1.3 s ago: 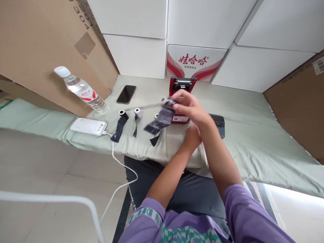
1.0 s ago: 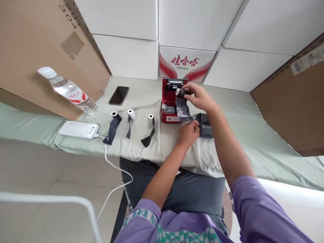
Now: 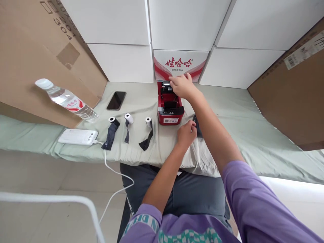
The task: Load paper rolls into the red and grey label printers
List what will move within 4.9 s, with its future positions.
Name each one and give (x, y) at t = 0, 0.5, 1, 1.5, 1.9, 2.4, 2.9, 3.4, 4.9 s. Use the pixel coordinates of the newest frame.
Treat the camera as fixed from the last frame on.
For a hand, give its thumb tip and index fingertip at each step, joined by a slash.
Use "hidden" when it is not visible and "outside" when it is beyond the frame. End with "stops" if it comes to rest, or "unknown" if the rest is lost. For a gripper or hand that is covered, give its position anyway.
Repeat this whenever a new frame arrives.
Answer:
grey label printer: (197, 126) (197, 126) (210, 126) (211, 125) (210, 126) (208, 126) (206, 126) (205, 125) (204, 123)
thin black paper roll: hidden hidden hidden hidden hidden hidden hidden (205, 122) (139, 121)
right hand: (167, 79)/(167, 84) (168, 98)/(169, 98) (213, 102)/(209, 100) (216, 115)/(212, 110) (220, 116)/(215, 113) (219, 115)/(213, 112) (223, 115)/(216, 113) (225, 115)/(217, 111) (142, 123)/(139, 120)

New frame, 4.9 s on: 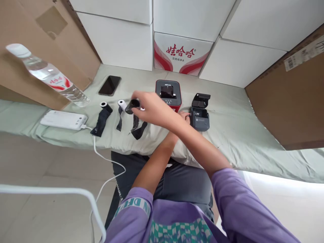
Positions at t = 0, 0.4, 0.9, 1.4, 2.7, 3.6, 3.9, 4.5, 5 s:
thin black paper roll: (134, 106) (134, 113) stops
black paper roll with white end: (105, 108) (105, 108) (98, 102) (201, 102) (208, 106) (202, 113) (203, 115) hidden hidden
right hand: (136, 108)/(133, 105) (129, 106)/(126, 104) (95, 105)/(93, 101) (206, 103)/(208, 100) (207, 107)/(205, 101) (207, 105)/(202, 105) (217, 100)/(212, 95) (204, 115)/(203, 103) (209, 108)/(207, 104)

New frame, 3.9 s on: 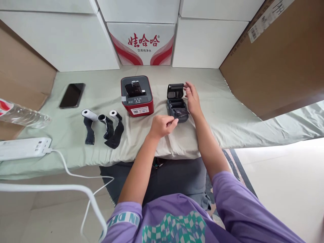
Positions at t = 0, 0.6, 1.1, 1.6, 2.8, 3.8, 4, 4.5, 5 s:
paper roll with mottled dark tail: hidden hidden hidden hidden (77, 84) (83, 113) (83, 114) (74, 116) hidden
left hand: (177, 119)/(167, 127) (166, 112)/(168, 110) (139, 106)/(135, 102) (126, 102)/(120, 97) (85, 81)/(82, 73) (84, 105)/(82, 103) (88, 107)/(84, 108) (79, 113)/(78, 110) unknown
right hand: (187, 87)/(184, 82) (181, 106)/(178, 92) (183, 97)/(182, 93) (180, 99)/(181, 94) (181, 96)/(181, 93) stops

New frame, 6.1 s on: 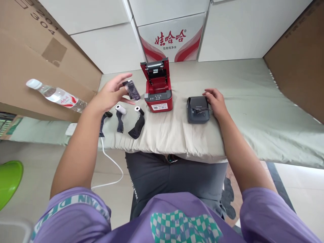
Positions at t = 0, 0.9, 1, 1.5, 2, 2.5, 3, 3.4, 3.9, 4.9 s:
thin black paper roll: (131, 88) (159, 83) (157, 89) (158, 88) (157, 90) (157, 90) hidden hidden hidden hidden
left hand: (134, 91)/(134, 79) (162, 87)/(162, 88) (162, 89)/(160, 92) (161, 81)/(159, 86) unknown
right hand: (204, 93)/(204, 91) (204, 92)/(203, 92) (203, 92)/(203, 92) (204, 92)/(204, 92) (204, 93)/(203, 92) (204, 92)/(203, 92) (203, 93)/(203, 92) (204, 93)/(202, 92) (204, 93)/(202, 92) (212, 90)/(206, 89)

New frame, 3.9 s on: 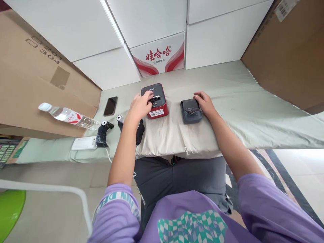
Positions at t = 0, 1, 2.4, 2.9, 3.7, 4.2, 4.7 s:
grey label printer: (191, 111) (190, 111) (189, 108) (187, 110) (178, 107) stops
black paper roll with white end: hidden hidden (189, 105) (191, 104) (122, 119) (127, 121) (127, 121)
white paper roll with dark tail: (141, 126) (141, 126) (141, 126) (141, 126) (141, 126) (136, 120) (177, 115)
left hand: (147, 102)/(153, 94) (178, 122)/(182, 111) (178, 122)/(180, 113) (179, 121)/(181, 113) (181, 116)/(180, 112) stops
right hand: (194, 95)/(193, 94) (200, 92)/(196, 92) (190, 97)/(188, 103) (192, 106)/(190, 102) (121, 118)/(121, 114) (136, 118)/(136, 118) (177, 117)/(181, 114)

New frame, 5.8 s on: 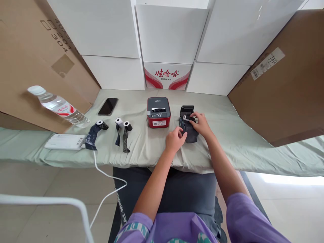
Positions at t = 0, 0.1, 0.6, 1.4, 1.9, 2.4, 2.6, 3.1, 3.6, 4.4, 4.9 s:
thin black paper roll: hidden hidden hidden hidden hidden (157, 110) (157, 110) (157, 110) (158, 108) (138, 124) (139, 124)
white paper roll with dark tail: (189, 119) (189, 119) (187, 123) (192, 133) stops
left hand: (185, 133)/(183, 133) (186, 134)/(184, 133) (185, 135)/(184, 133) (184, 136)/(183, 138) (154, 118)/(150, 115) (149, 115)/(144, 110) (149, 114)/(144, 110) (152, 105)/(150, 104) (154, 110)/(158, 111) (139, 125)/(136, 123) (137, 117)/(131, 115)
right hand: (190, 121)/(190, 118) (191, 121)/(189, 118) (190, 118)/(187, 116) (192, 124)/(188, 114) (195, 114)/(194, 111) stops

